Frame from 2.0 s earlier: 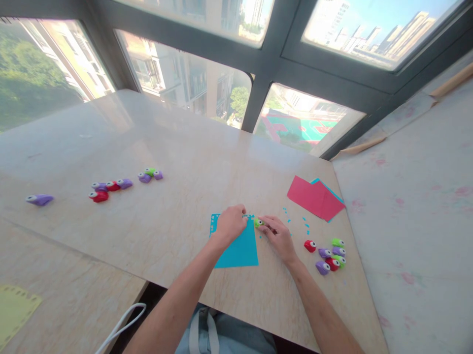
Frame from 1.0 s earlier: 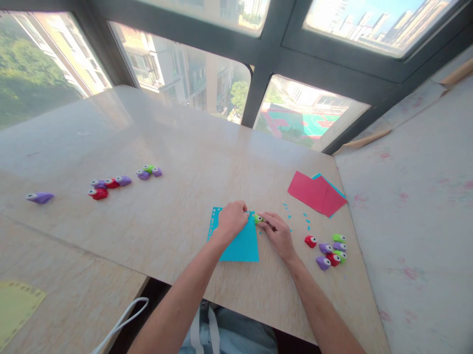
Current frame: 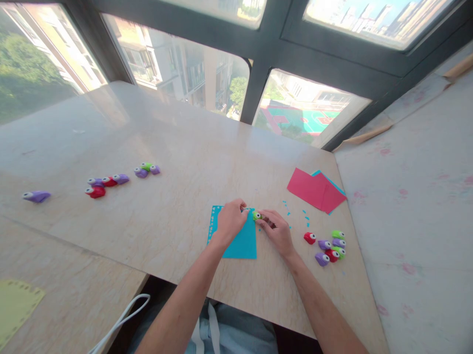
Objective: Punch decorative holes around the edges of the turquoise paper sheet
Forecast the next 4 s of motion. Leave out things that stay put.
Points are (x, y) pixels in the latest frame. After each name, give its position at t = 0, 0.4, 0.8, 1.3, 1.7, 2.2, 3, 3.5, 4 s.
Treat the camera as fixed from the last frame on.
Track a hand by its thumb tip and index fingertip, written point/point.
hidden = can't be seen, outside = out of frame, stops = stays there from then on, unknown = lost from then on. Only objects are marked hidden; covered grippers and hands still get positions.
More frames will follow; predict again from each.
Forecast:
left hand: (247, 210)/(246, 208) (249, 210)/(248, 207) (246, 224)/(247, 214) (246, 229)/(245, 215) stops
right hand: (258, 219)/(256, 213) (258, 220)/(257, 213) (259, 219)/(257, 213) (258, 221)/(256, 214) (257, 219)/(257, 213) (255, 216)/(263, 216) (257, 220)/(262, 218) (255, 222)/(261, 218) (264, 217)/(272, 211)

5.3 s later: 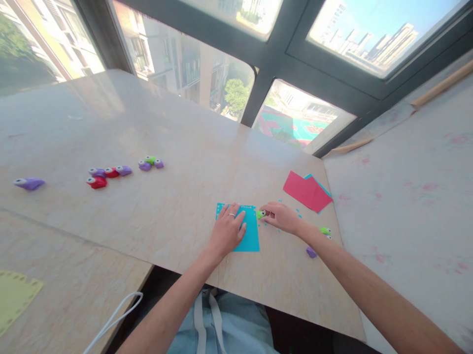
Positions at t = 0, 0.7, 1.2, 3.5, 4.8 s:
green craft punch: (262, 213) (293, 223) (300, 225) stops
red craft punch: (97, 183) (97, 183) (97, 183) (131, 189) (263, 244)
left hand: (245, 223)/(246, 213) (244, 223)/(245, 213) (244, 222)/(244, 213) (139, 190)/(122, 178) (255, 251)/(262, 228)
right hand: (263, 218)/(259, 214) (296, 225)/(295, 224) (303, 226)/(301, 225) (265, 241)/(263, 237) (265, 249)/(260, 237)

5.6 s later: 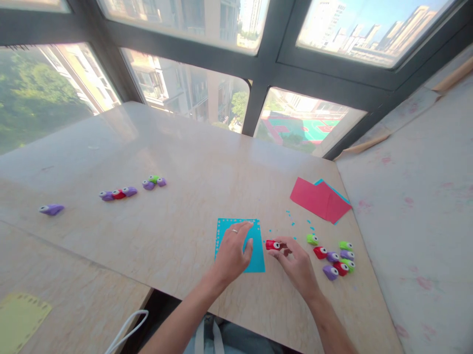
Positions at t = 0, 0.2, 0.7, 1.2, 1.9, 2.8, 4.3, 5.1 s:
red craft punch: (274, 246) (272, 237) (268, 231) (266, 231) (261, 231) stops
left hand: (250, 239)/(254, 225) (247, 224)/(251, 216) (247, 220)/(251, 222) (244, 219)/(249, 222) (245, 220)/(248, 224) (246, 219)/(251, 221) (248, 219)/(253, 220) (250, 218)/(254, 220)
right hand: (271, 248)/(272, 243) (269, 239)/(270, 235) (266, 233)/(267, 229) (261, 234)/(265, 230) (265, 235)/(255, 226) stops

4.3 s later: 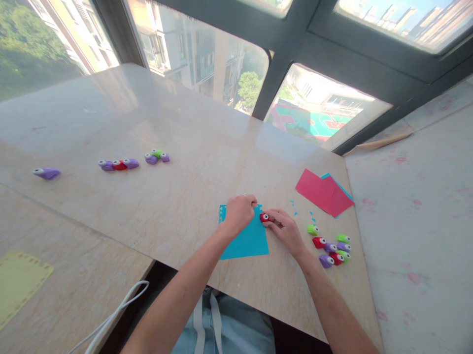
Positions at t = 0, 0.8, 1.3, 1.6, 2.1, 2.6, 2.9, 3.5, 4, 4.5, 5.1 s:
red craft punch: (265, 217) (264, 217) (265, 218) (265, 217) (264, 217) (264, 217) (265, 217) (264, 217) (265, 218) (276, 217) (308, 228)
left hand: (252, 204)/(257, 206) (254, 203)/(258, 205) (256, 203)/(258, 202) (252, 206)/(255, 201) (245, 211)/(248, 209) (245, 213)/(249, 210) (245, 213)/(249, 211) (244, 214)/(249, 212) stops
right hand: (265, 221)/(261, 214) (265, 222)/(261, 213) (263, 222)/(263, 212) (267, 214)/(269, 212) (263, 215)/(269, 216) (264, 218)/(271, 218) (265, 218)/(272, 219) (264, 219)/(268, 219) (265, 219)/(266, 209) (278, 220)/(271, 218) (315, 231)/(306, 230)

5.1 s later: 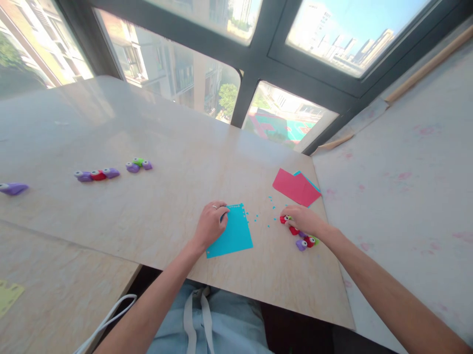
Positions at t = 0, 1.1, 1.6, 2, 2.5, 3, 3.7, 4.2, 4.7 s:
purple craft punch: (112, 173) (112, 173) (112, 173) (112, 173) (115, 175) (120, 181) (165, 197) (220, 218) (241, 235)
left hand: (226, 213)/(230, 212) (145, 189)/(140, 180) (122, 189)/(103, 172) (124, 190)/(112, 172) (121, 184)/(115, 172) (123, 185)/(113, 176) (169, 199)/(164, 195) (221, 223)/(219, 209) (238, 241)/(242, 231)
right hand: (290, 221)/(283, 221) (260, 241)/(256, 243) (259, 242)/(256, 241) (259, 241)/(256, 241) (259, 238)/(257, 240) (257, 238)/(256, 239) (256, 238)/(255, 240) (244, 238)/(241, 238) (245, 241)/(241, 233)

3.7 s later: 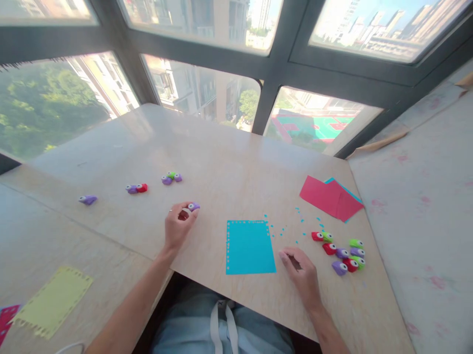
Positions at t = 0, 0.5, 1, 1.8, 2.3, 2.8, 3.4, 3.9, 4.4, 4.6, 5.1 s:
purple craft punch: (193, 207) (244, 231) (267, 251) (281, 240) (279, 236) (275, 234) (271, 235) stops
left hand: (197, 209)/(192, 205) (245, 236)/(243, 221) (263, 256)/(268, 247) (263, 240)/(265, 224) (262, 227)/(265, 222) (255, 219)/(260, 222) stops
right hand: (283, 254)/(282, 256) (269, 255)/(266, 254) (271, 257)/(267, 248) (283, 242)/(279, 235) (281, 238)/(276, 231) (278, 238)/(272, 231) (274, 237)/(267, 231) (273, 238)/(266, 231) stops

